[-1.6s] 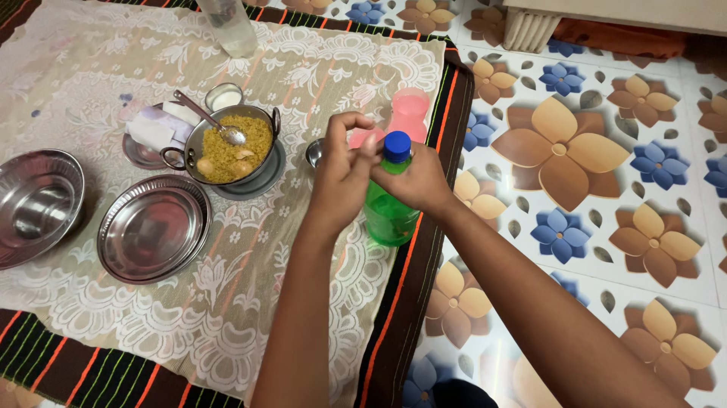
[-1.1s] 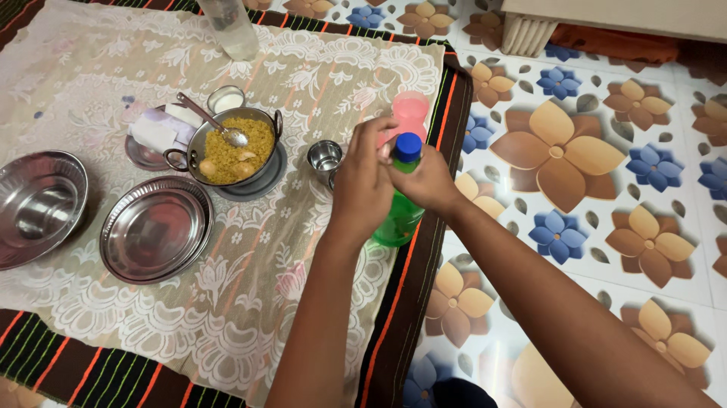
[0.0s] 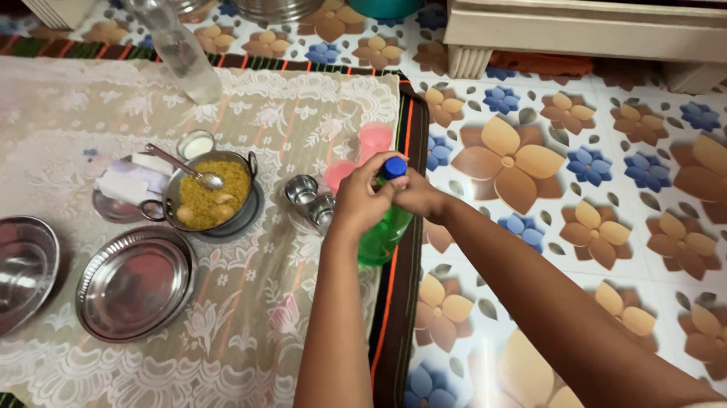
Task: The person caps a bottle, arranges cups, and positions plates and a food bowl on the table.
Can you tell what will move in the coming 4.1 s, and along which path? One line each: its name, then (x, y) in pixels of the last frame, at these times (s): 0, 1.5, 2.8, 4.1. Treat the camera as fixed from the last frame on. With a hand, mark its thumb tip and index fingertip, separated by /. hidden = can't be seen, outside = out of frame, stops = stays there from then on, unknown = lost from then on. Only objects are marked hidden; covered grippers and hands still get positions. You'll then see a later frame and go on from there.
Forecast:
green plastic bottle with blue cap: (383, 223) (199, 102) (214, 24) (221, 42)
left hand: (406, 183)/(400, 157) outside outside outside
right hand: (379, 193)/(371, 181) outside outside outside

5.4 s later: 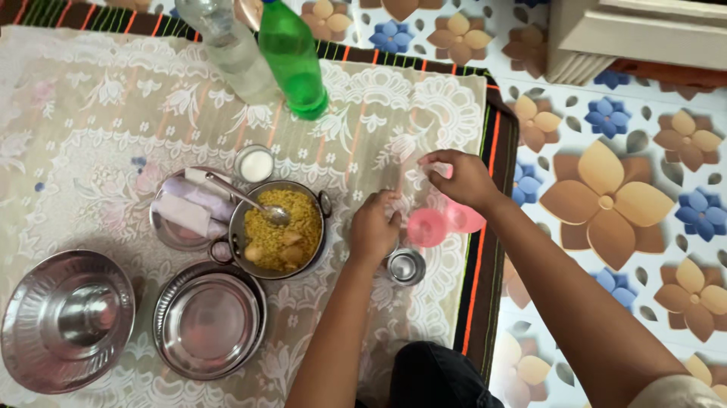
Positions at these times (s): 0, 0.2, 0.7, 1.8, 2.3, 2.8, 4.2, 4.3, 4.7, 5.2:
pink plastic cup: (443, 172) (443, 172) (469, 183) (414, 119) (371, 82) (364, 83) (356, 100) stops
pink plastic cup: (426, 228) (426, 228) (426, 228) (426, 228) (426, 228) (426, 228) (426, 228) (435, 234) (435, 228) (418, 212)
left hand: (398, 212)/(396, 193) (410, 218)/(408, 199) (437, 199)/(434, 183) (392, 141)/(389, 125) (369, 118)/(358, 96) (364, 115)/(345, 95) (432, 219)/(430, 202) (440, 229)/(436, 207) (451, 255)/(436, 203) (429, 235)/(423, 188)
right hand: (431, 176)/(423, 163) (457, 183)/(458, 161) (454, 194)/(490, 159) (406, 133)/(427, 99) (363, 94)/(382, 59) (356, 95)/(377, 59) (460, 235)/(457, 199) (465, 242)/(462, 194) (472, 241)/(472, 193) (464, 225)/(475, 179)

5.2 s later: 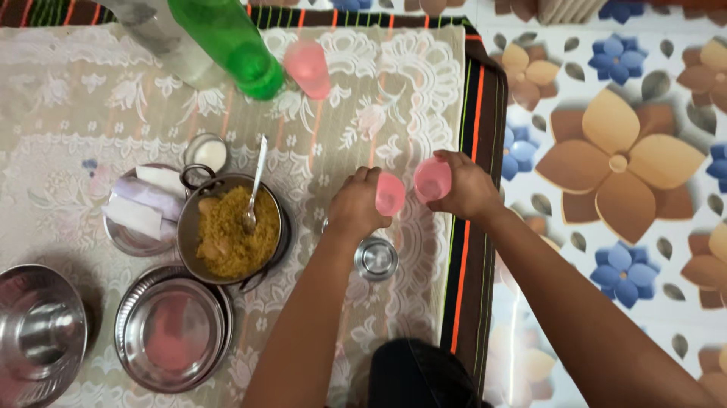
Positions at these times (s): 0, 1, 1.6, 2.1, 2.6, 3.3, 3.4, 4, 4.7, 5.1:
pink plastic cup: (387, 194) (361, 72) (364, 71) (370, 70) (371, 72) (365, 69) stops
pink plastic cup: (433, 180) (395, 68) (402, 70) stops
small steel cup: (347, 229) (347, 229) (347, 229) (347, 229) (347, 229) (347, 229) (347, 229) (351, 242) (353, 225) (350, 201)
small steel cup: (375, 258) (375, 258) (375, 258) (375, 258) (375, 258) (375, 258) (375, 258) (375, 258) (379, 256) (395, 213)
left hand: (388, 224)/(376, 169) (355, 90)/(350, 38) (358, 87)/(349, 33) (358, 85)/(355, 33) (359, 86)/(357, 34) (329, 103)/(324, 77) (328, 130)/(321, 100) (328, 261)/(335, 216) (345, 254)/(340, 201) (344, 232)/(334, 182)
right hand: (430, 208)/(439, 151) (383, 81)/(398, 32) (388, 81)/(402, 32) (390, 80)/(402, 32) (391, 82)/(404, 31) (388, 88)/(404, 37) (380, 105)/(390, 63) (357, 246)/(364, 210) (363, 284)/(369, 232) (383, 246)/(392, 191)

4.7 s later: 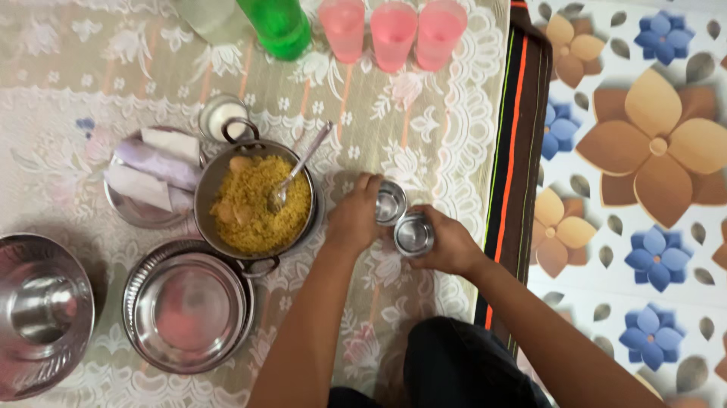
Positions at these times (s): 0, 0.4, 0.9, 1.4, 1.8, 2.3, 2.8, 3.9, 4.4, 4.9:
pink plastic cup: (393, 34) (393, 34) (393, 34) (393, 34) (393, 34) (393, 34) (393, 34) (398, 10) (388, 16) (388, 16)
small steel cup: (387, 203) (383, 178) (390, 135) (378, 87) (375, 72) (374, 63) (371, 46) (373, 41) (370, 46) (372, 48)
small steel cup: (413, 235) (429, 191) (434, 129) (426, 85) (421, 74) (421, 66) (418, 48) (418, 48) (418, 48) (422, 56)
left hand: (387, 231)/(382, 176) (383, 209)/(374, 156) (388, 160)/(381, 111) (381, 111)/(365, 60) (376, 98)/(360, 45) (374, 89)/(359, 38) (378, 73)/(370, 29) (357, 42)/(352, 20) (379, 71)/(347, 26) (372, 73)/(348, 35)
right hand: (406, 262)/(411, 209) (423, 224)/(433, 167) (427, 156)/(440, 103) (416, 110)/(437, 59) (412, 101)/(433, 49) (404, 90)/(440, 49) (400, 80)/(454, 25) (405, 34)/outside (415, 27)/outside (416, 85)/(443, 52)

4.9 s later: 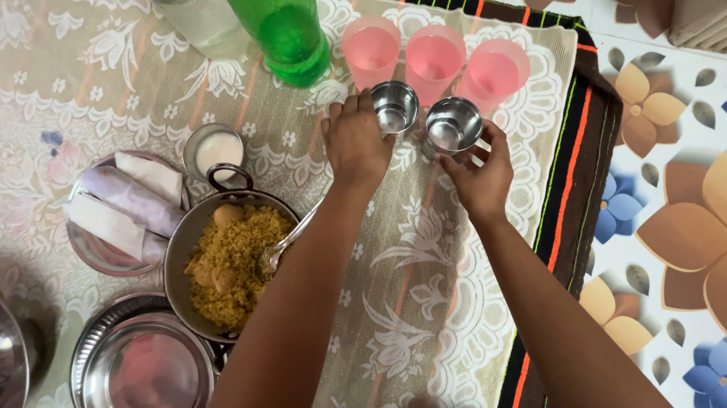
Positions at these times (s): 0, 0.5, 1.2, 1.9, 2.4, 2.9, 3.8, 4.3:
small steel cup: (392, 109) (388, 107) (366, 128) stops
small steel cup: (452, 126) (441, 115) (416, 133) stops
left hand: (389, 139)/(364, 92) (386, 137)/(359, 89) (373, 162)/(363, 139) outside outside outside outside outside
right hand: (440, 158)/(478, 122) (427, 146)/(468, 119) (452, 158)/(466, 139) (312, 404)/(318, 343) outside outside outside outside

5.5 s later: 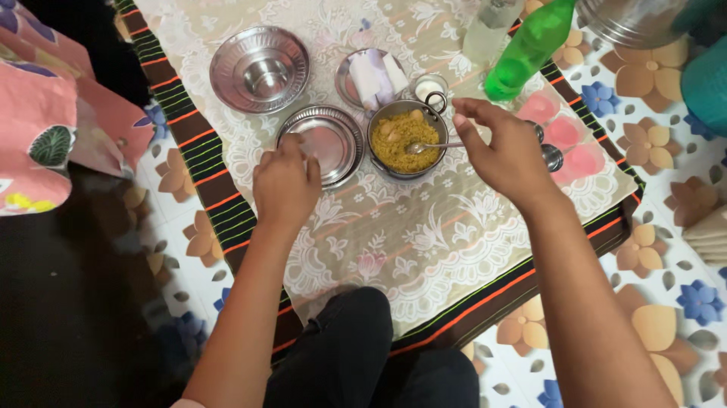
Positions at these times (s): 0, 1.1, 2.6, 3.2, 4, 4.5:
left hand: (314, 164)/(300, 145) (324, 169)/(313, 174) (206, 297)/(179, 269) (221, 344)/(200, 313) (156, 292)/(152, 265) (150, 280)/(155, 255)
right hand: (457, 119)/(458, 104) (531, 77)/(522, 66) (440, 262)/(465, 194) (450, 324)/(481, 255) (368, 295)/(385, 248) (333, 312)/(357, 263)

